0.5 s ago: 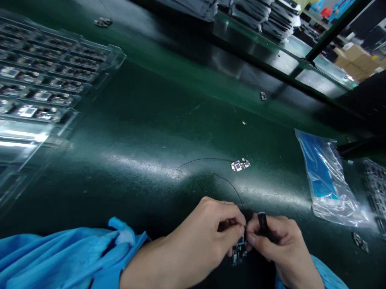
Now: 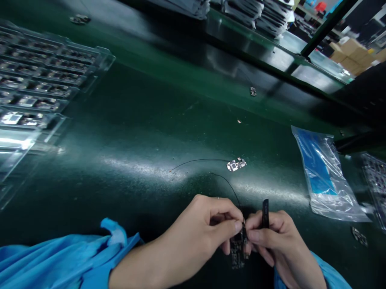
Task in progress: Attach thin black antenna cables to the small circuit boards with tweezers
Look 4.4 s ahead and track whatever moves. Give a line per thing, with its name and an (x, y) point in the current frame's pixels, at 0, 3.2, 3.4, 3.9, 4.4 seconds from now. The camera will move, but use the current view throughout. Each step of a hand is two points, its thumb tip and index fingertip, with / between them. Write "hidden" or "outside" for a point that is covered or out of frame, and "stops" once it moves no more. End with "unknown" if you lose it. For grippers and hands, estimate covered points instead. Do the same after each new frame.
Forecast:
black tweezers: (265, 220) (286, 239) (283, 236) (308, 224) (337, 232)
small circuit board with antenna cable: (238, 249) (209, 73) stops
left hand: (244, 224)/(249, 246) (229, 253)/(237, 232) (228, 252)/(234, 232) (238, 176)/(233, 169) (227, 168)/(233, 171)
right hand: (244, 233)/(247, 246) (256, 231)/(254, 227) (254, 229)/(255, 224) (292, 215)/(289, 213) (309, 220)/(309, 213)

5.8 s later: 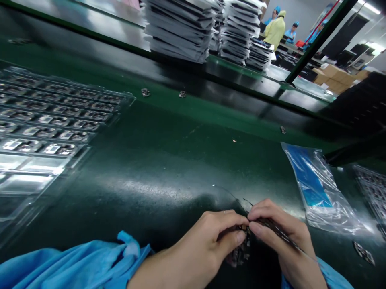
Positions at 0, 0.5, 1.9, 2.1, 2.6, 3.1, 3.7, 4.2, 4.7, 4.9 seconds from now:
black tweezers: (282, 235) (287, 233) (284, 249) (285, 250) (283, 248) (280, 250) (275, 253) (297, 238) (307, 220) (294, 224)
small circuit board with antenna cable: (241, 245) (241, 247) (239, 246) (239, 247) (239, 251) (234, 257) (236, 245) (236, 253) (235, 258) (234, 257)
left hand: (243, 231)/(255, 248) (248, 236)/(255, 256) (251, 242)/(261, 247) (249, 237)/(260, 248) (248, 243)/(254, 260) (247, 246)/(245, 262) (247, 226)/(244, 237) (245, 227)/(243, 240) (243, 232)/(242, 250) (242, 232)/(241, 250)
right hand: (254, 223)/(252, 228) (255, 225)/(256, 238) (255, 235)/(252, 243) (255, 235)/(252, 247) (251, 230)/(252, 244) (250, 233)/(250, 249) (246, 238)/(242, 249) (270, 233)/(259, 218) (292, 224)/(291, 212) (283, 229)/(279, 221)

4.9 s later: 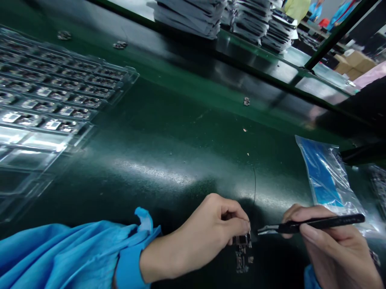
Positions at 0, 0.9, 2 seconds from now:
right hand: (298, 228)/(295, 220) (291, 225)/(288, 222) (287, 225)/(287, 229)

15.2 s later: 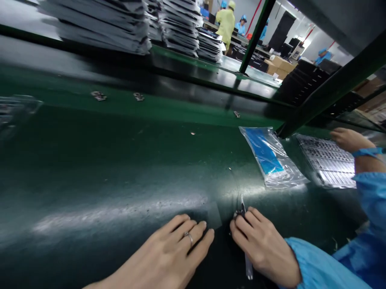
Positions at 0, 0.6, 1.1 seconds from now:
black tweezers: (246, 239) (238, 198) (245, 189)
small circuit board with antenna cable: (239, 214) (218, 182) (207, 178)
left hand: (185, 251)/(214, 237) (199, 266)/(203, 243) (190, 266)/(199, 244)
right hand: (240, 228)/(229, 226) (225, 194)/(220, 189) (231, 190)/(227, 194)

